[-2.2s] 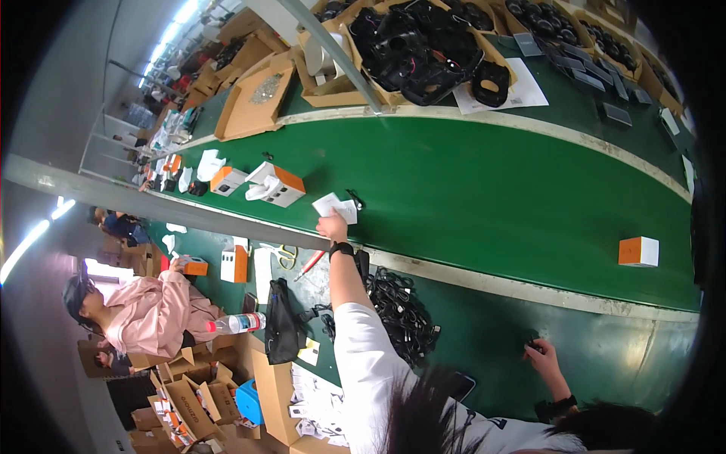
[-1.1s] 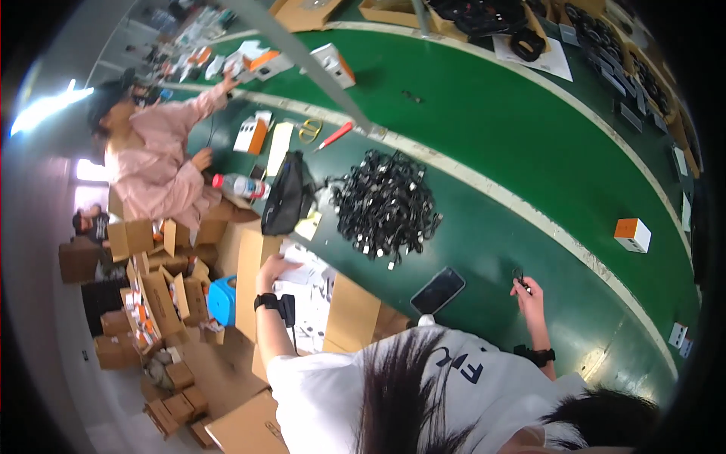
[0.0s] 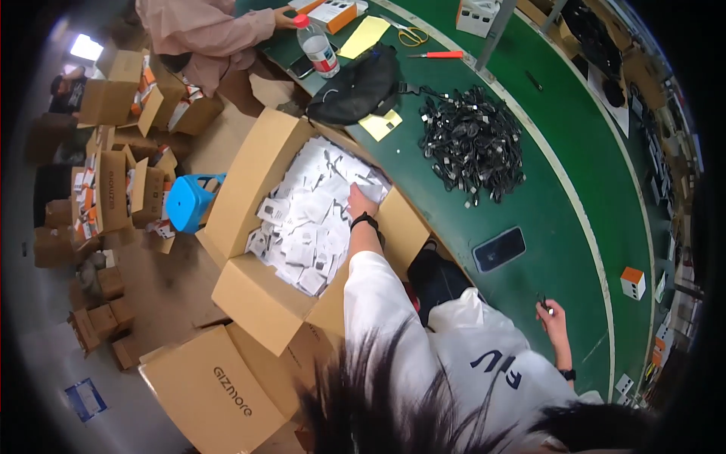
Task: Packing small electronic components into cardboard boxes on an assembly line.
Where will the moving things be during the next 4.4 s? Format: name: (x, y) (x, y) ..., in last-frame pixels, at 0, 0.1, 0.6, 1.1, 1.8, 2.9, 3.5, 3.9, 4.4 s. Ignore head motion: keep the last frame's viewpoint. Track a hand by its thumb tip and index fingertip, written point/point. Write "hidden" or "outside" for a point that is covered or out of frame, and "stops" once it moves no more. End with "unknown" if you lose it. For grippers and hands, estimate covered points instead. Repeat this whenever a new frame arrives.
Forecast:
bundled black USB cable: (544, 304) (545, 311) (540, 294) (519, 285) (536, 235) (552, 125) (560, 273) (568, 279) (564, 284)
white and orange product box: (476, 16) (476, 16) (476, 16) (476, 16) (476, 16) (476, 16) (536, 70) (573, 249) (575, 288)
left hand: (365, 203)/(354, 188) (365, 202)/(359, 195) (320, 255)/(289, 264) (351, 249)/(351, 246) (498, 148)/(488, 142) (495, 90)/(485, 81) (514, 58)/(512, 53) (554, 228)/(555, 222) (552, 266)/(550, 256)
right hand: (538, 307)/(538, 308) (538, 312)/(538, 314) (533, 297)/(533, 300) (513, 285)/(514, 290) (532, 234)/(532, 228) (553, 131)/(557, 129) (558, 270)/(554, 272) (568, 286)/(559, 283) (558, 293)/(563, 289)

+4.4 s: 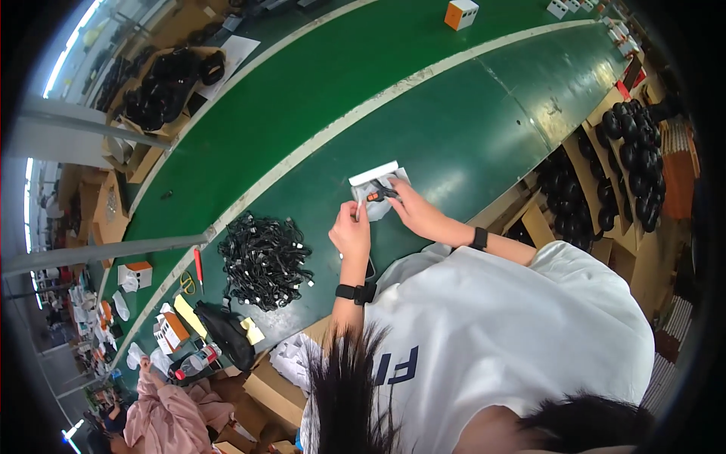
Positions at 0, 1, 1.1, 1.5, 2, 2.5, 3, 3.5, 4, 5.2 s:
bundled black USB cable: (383, 191) (375, 171) (376, 171) (382, 174) (386, 172) hidden hidden hidden hidden hidden
white and orange product box: (380, 190) (378, 181) (377, 181) (377, 179) (380, 182) (370, 181) (367, 174) (385, 175) (381, 169) (373, 184)
left hand: (365, 204)/(354, 206) (377, 185)/(373, 184) (375, 187)/(371, 183) (375, 193)/(375, 186) (379, 196)/(375, 182) (377, 205)/(375, 188) (374, 186)/(372, 183) (403, 192)/(393, 173) (397, 186)/(384, 171) (377, 206)/(365, 191)
right hand: (392, 200)/(391, 188) (390, 175)/(388, 169) (393, 175)/(390, 169) (398, 175)/(394, 169) (397, 181)/(396, 175) (392, 188)/(392, 183) (394, 183)/(385, 176) (407, 179)/(391, 168) (400, 179)/(387, 168) (393, 185)/(389, 173)

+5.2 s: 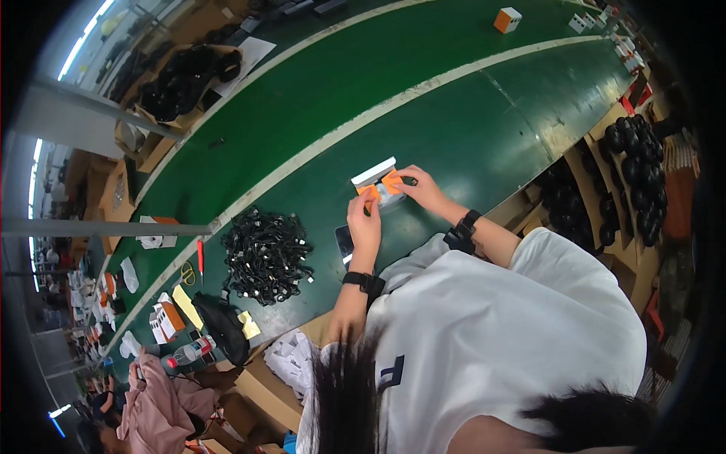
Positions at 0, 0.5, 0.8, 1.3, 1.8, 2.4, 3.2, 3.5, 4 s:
white and orange product box: (379, 185) (389, 192) (391, 191) (391, 194) (391, 196) (399, 182) (385, 58) (402, 47) (402, 47)
bundled black USB cable: (217, 142) (217, 142) (217, 142) (217, 142) (217, 142) (217, 142) (217, 142) (221, 127) (228, 107)
left hand: (381, 205)/(370, 190) (386, 213)/(378, 194) (383, 211)/(380, 193) (385, 214)/(390, 197) (386, 214)/(390, 202) (393, 203)/(384, 179) (382, 69)/(367, 49) (274, 107)/(263, 92) (265, 128)/(259, 128)
right hand: (398, 186)/(394, 175) (408, 189)/(393, 175) (417, 195)/(396, 186) (411, 202)/(400, 191) (411, 202)/(400, 191) (419, 186)/(406, 173) (443, 173)/(440, 165) (431, 165)/(425, 157) (428, 171)/(422, 161)

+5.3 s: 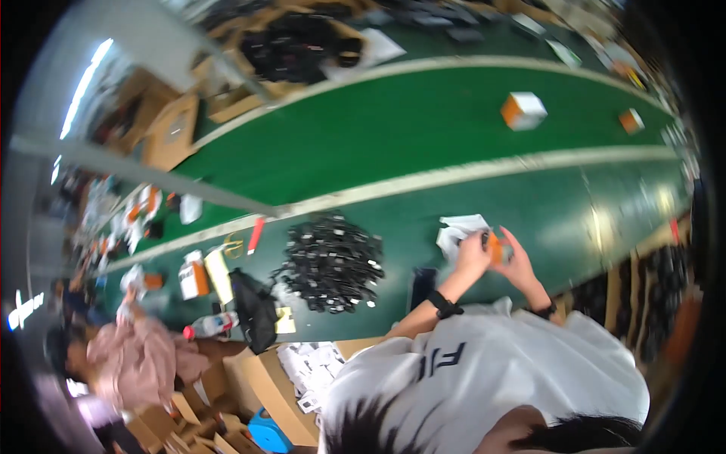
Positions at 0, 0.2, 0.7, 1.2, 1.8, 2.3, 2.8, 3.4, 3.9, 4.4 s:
bundled black USB cable: (485, 241) (516, 272) (513, 287) (521, 269) (527, 287) (522, 280) (529, 269) (524, 268) (527, 273) hidden
white and orange product box: (470, 239) (495, 261) (499, 266) (497, 255) (499, 249) (500, 250) (501, 250) (500, 248) (496, 253) (500, 254)
left hand: (489, 248)/(486, 237) (505, 280)/(505, 265) (479, 274)/(483, 264) (481, 252)/(483, 244) (490, 271)/(495, 268) (490, 268)/(493, 260) (495, 259)/(493, 258) (492, 264)/(490, 262) (488, 271)/(492, 265) (488, 262)/(490, 257)
right hand: (491, 272)/(502, 231) (500, 282)/(509, 254) (505, 294)/(512, 277) (507, 269)/(508, 268) (498, 265)/(492, 254) (509, 264)/(507, 246) (505, 258)/(504, 249) (501, 259)/(496, 253) (504, 266)/(500, 257) (510, 266)/(518, 254)

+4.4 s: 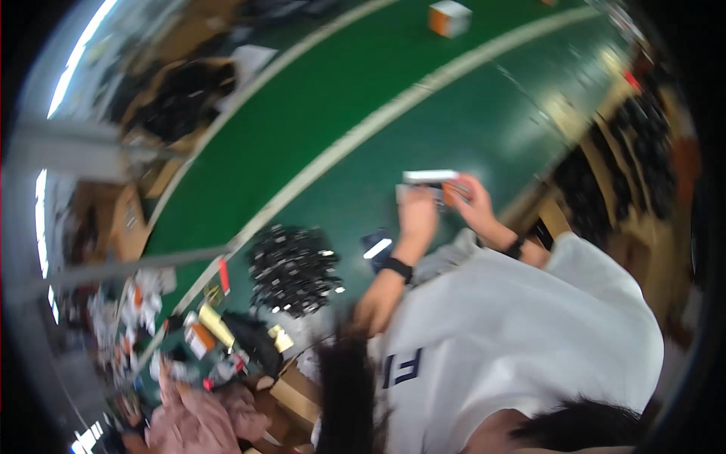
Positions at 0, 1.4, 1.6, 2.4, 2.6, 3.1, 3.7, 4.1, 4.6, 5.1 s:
white and orange product box: (430, 190) (438, 187) (437, 191) (441, 194) (444, 193) (440, 198) (396, 60) (417, 48) (439, 31) (439, 31)
bundled black USB cable: hidden hidden hidden hidden hidden hidden (330, 258) (235, 226) (189, 239) (189, 235)
white and orange product box: (157, 281) (157, 281) (157, 281) (157, 281) (157, 281) (157, 281) (157, 281) (157, 281) (175, 251) (179, 250)
left hand: (428, 202)/(428, 196) (430, 181)/(416, 179) (435, 195)/(416, 181) (442, 212)/(428, 198) (441, 210)/(429, 199) (437, 209)/(429, 197) (334, 251)/(341, 255) (240, 217)/(235, 224) (194, 238)/(187, 245) (192, 232)/(186, 238)
right hand: (452, 195)/(454, 179) (459, 187)/(449, 172) (458, 190)/(449, 176) (457, 198)/(447, 185) (456, 199)/(445, 187) (458, 208)/(448, 193) (408, 61)/(399, 46) (440, 56)/(429, 43) (461, 128)/(448, 111) (452, 137)/(443, 126)

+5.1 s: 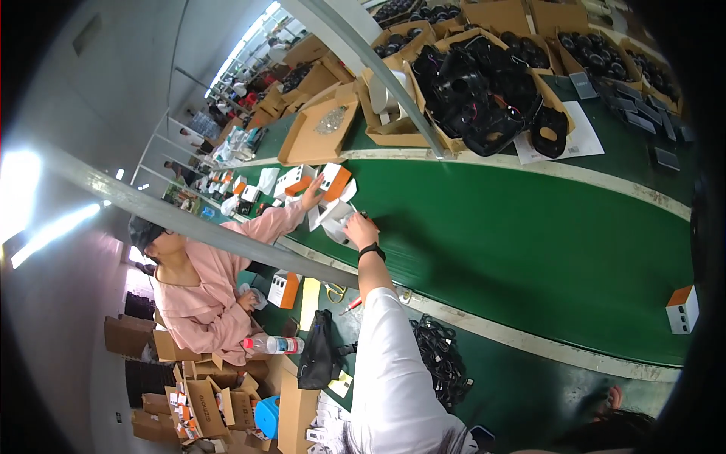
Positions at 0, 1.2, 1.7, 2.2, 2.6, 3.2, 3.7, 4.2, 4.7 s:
bundled black USB cable: (363, 216) hidden outside outside (539, 449) outside (529, 446) hidden hidden
white and orange product box: (340, 221) outside outside outside outside outside (542, 446) outside outside
left hand: (368, 216)/(358, 214) outside outside outside outside outside/(516, 453) outside (533, 449)/(543, 438) outside/(535, 442)
right hand: (605, 404)/(613, 390) outside/(541, 446) outside outside outside/(544, 450) outside outside/(534, 451) outside outside

